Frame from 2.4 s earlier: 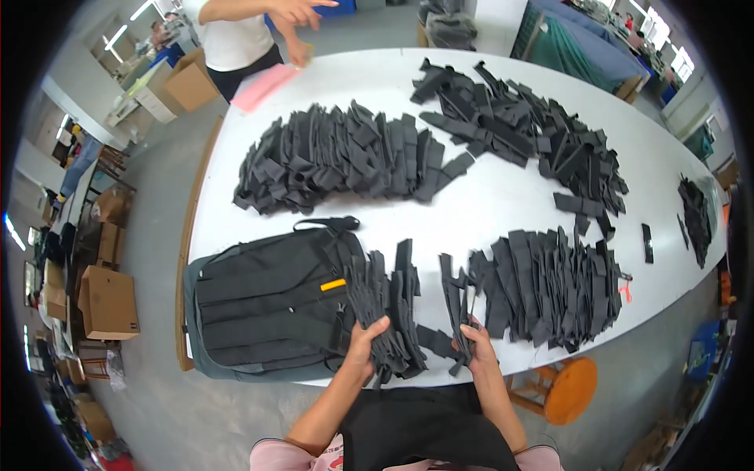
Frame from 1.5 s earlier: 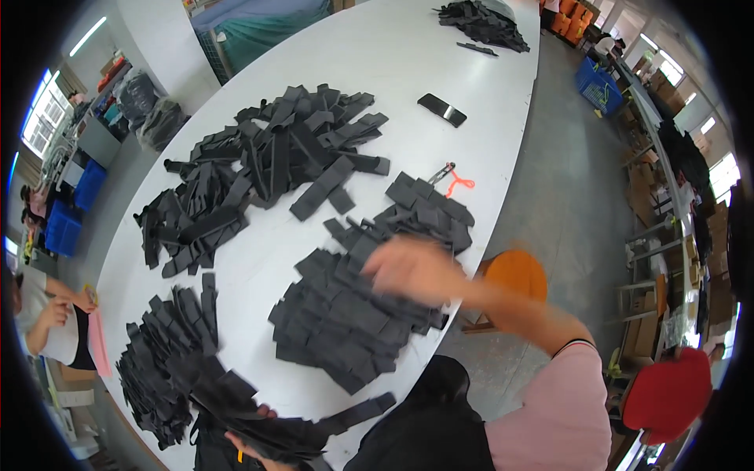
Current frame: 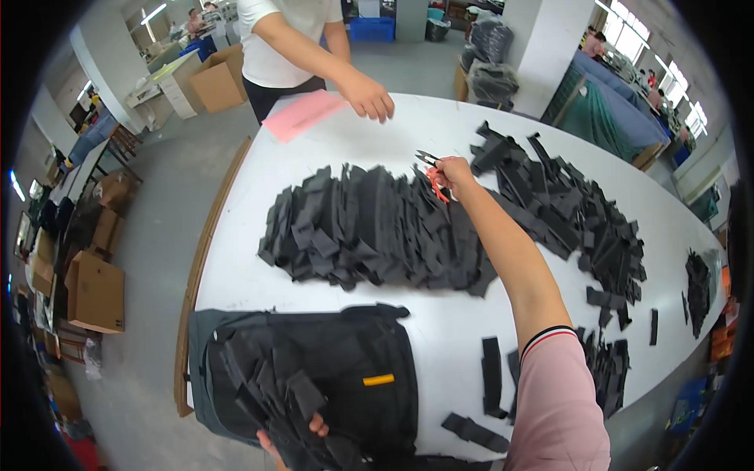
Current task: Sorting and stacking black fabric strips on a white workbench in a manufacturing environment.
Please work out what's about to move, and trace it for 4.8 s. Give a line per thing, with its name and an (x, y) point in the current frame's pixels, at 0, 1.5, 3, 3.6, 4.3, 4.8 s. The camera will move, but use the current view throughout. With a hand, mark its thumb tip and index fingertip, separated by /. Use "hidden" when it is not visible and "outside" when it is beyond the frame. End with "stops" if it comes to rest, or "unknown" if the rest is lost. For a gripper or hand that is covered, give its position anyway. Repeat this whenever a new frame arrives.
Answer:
thread snips with orange ribbon: (432, 165) (392, 160) hidden hidden hidden hidden
bundle of black fabric strips: (283, 394) (344, 367) hidden hidden hidden hidden
small bunch of black fabric strips: (491, 377) (491, 372) (513, 423) hidden hidden hidden
left hand: (249, 430)/(290, 398) (310, 393)/(356, 366) (422, 344)/(419, 311) (507, 428)/(501, 407) (511, 418)/(502, 397) (490, 405)/(493, 403)
right hand: (437, 163)/(434, 164) (479, 391)/(485, 369) (484, 435)/(502, 417) (545, 410)/(562, 389) (496, 428)/(523, 400) (534, 411)/(548, 383)

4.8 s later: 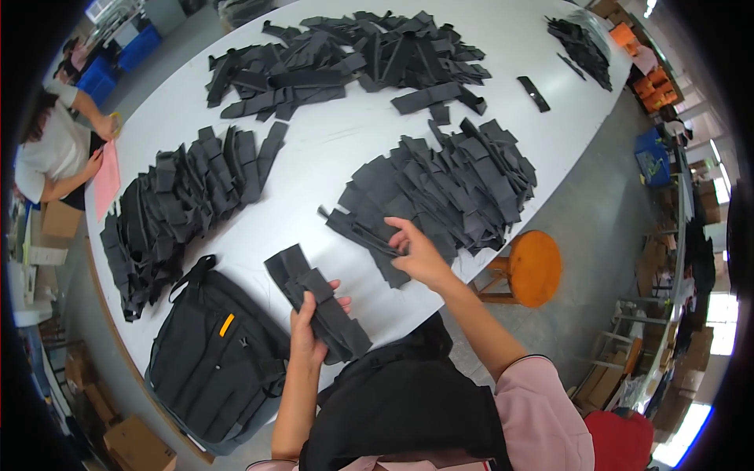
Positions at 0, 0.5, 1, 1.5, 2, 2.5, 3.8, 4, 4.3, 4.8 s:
bundle of black fabric strips: (317, 304) (332, 305) (333, 299) (349, 290) (333, 298) (332, 298) (309, 313) (318, 312) (310, 315) (308, 316)
left hand: (306, 292)/(327, 284) (327, 291)/(340, 286) (330, 286)/(341, 278) (369, 295)/(354, 274) (346, 296)/(344, 280) (346, 295)/(344, 282) (317, 307)/(316, 297) (322, 306)/(322, 296) (317, 308)/(316, 299) (315, 310)/(316, 296)
right hand: (399, 260)/(388, 222) (438, 203)/(456, 173) (426, 265)/(430, 238) (365, 332)/(366, 301) (446, 220)/(463, 195) (439, 223)/(457, 190) (424, 245)/(438, 201) (412, 244)/(416, 201) (415, 235)/(429, 197) (472, 239)/(441, 225)

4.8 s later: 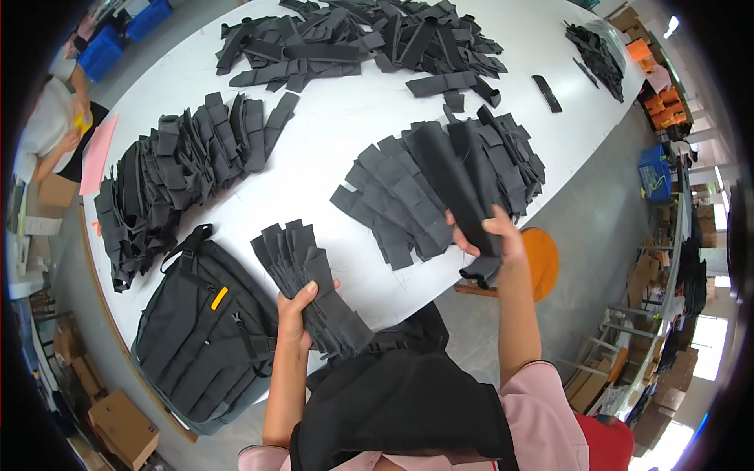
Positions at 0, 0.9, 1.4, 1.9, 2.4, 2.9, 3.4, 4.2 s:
bundle of black fabric strips: (310, 291) (310, 283) (314, 278) (297, 288) (276, 268) (146, 182) stops
left hand: (318, 285)/(319, 271) (321, 287)/(319, 267) (326, 281)/(323, 262) (304, 294)/(305, 269) (274, 276)/(255, 256) (133, 189)/(105, 194) (104, 206)/(94, 212) (384, 259)/(374, 239)
right hand: (487, 226)/(456, 209) (412, 220)/(431, 179) (383, 223)/(406, 175) (417, 263)/(410, 227) (294, 283)/(293, 252) (140, 188)/(167, 148) (284, 197)/(289, 156) (422, 226)/(428, 198)

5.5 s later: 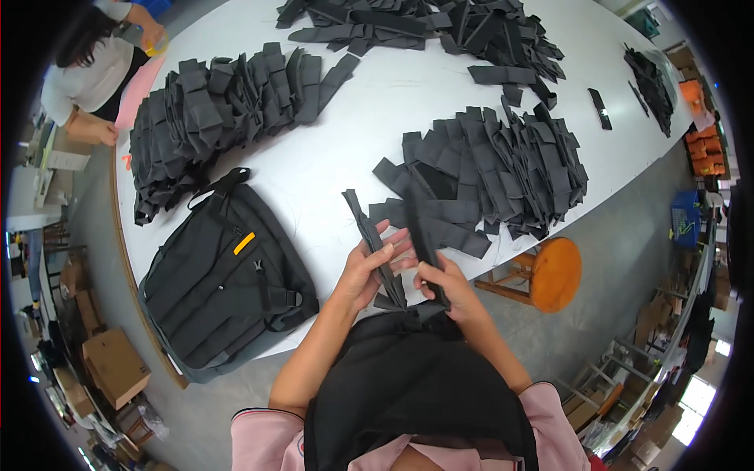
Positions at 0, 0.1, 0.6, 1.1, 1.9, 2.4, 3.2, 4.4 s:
bundle of black fabric strips: (376, 250) (371, 252) (340, 268) (335, 267) (344, 269) (335, 252) (331, 259) (326, 260)
left hand: (390, 244)/(388, 224) (388, 251)/(384, 230) (351, 260)/(350, 249) (344, 259)/(345, 247) (354, 264)/(358, 254) (346, 244)/(351, 243) (341, 251)/(348, 249) (339, 262)/(335, 250)
right hand: (419, 267)/(414, 254) (405, 270)/(415, 246) (446, 241)/(445, 207) (437, 229)/(428, 193) (398, 289)/(386, 257) (432, 202)/(451, 181) (466, 220)/(447, 193) (401, 229)/(434, 197)

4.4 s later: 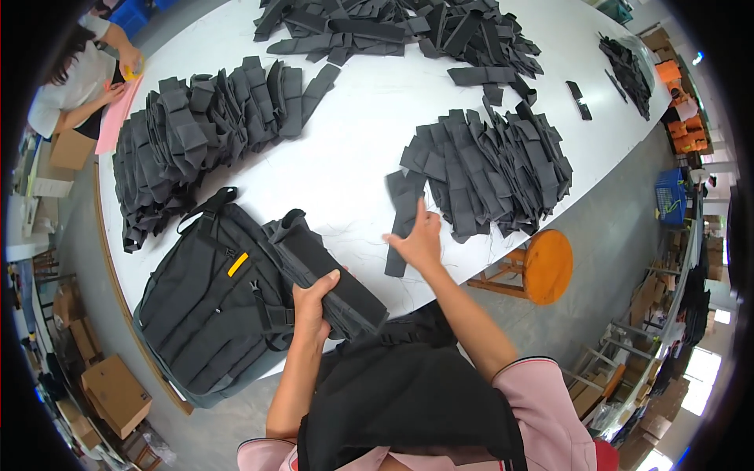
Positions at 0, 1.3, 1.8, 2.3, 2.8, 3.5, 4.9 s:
bundle of black fabric strips: (324, 276) (348, 228) (348, 235) (351, 234) (328, 267) (237, 225) (159, 146)
left hand: (337, 276)/(331, 264) (381, 235)/(372, 222) (389, 245)/(382, 230) (391, 243)/(386, 229) (330, 281)/(324, 265) (203, 261)/(207, 226) (135, 139)/(118, 151)
right hand: (394, 237)/(424, 202) (409, 280)/(399, 228) (554, 165)/(554, 161) (555, 190)/(553, 174) (430, 240)/(422, 232) (254, 286)/(233, 251) (220, 168)/(233, 163)

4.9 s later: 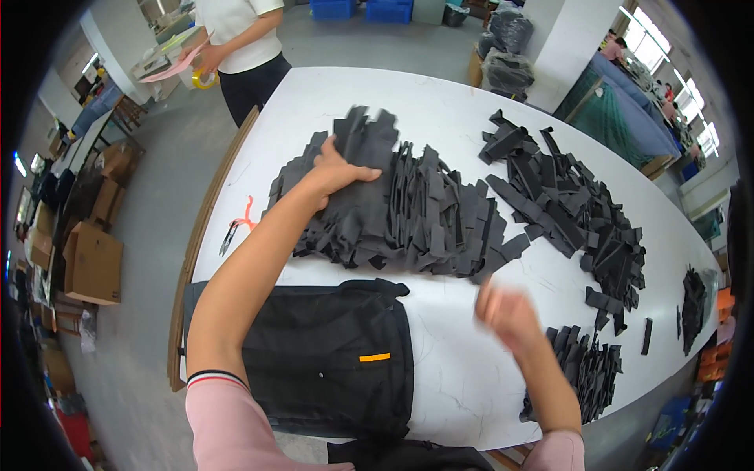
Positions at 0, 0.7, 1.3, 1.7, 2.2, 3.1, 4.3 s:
thread snips with orange ribbon: (231, 233) (231, 233) (218, 235) (445, 398) (627, 396) (628, 380) (628, 380)
left hand: (378, 173)/(332, 148) (241, 203)/(234, 191) (213, 251)/(212, 256) (434, 403)/(434, 393) (493, 379)/(501, 358) (439, 421)/(445, 402) (530, 405)/(531, 400)
right hand: (484, 322)/(490, 322) (472, 436)/(470, 426) (452, 443)/(455, 436) (468, 423)/(481, 399) (626, 403)/(623, 401) (537, 462)/(551, 450) (616, 388)/(617, 382)

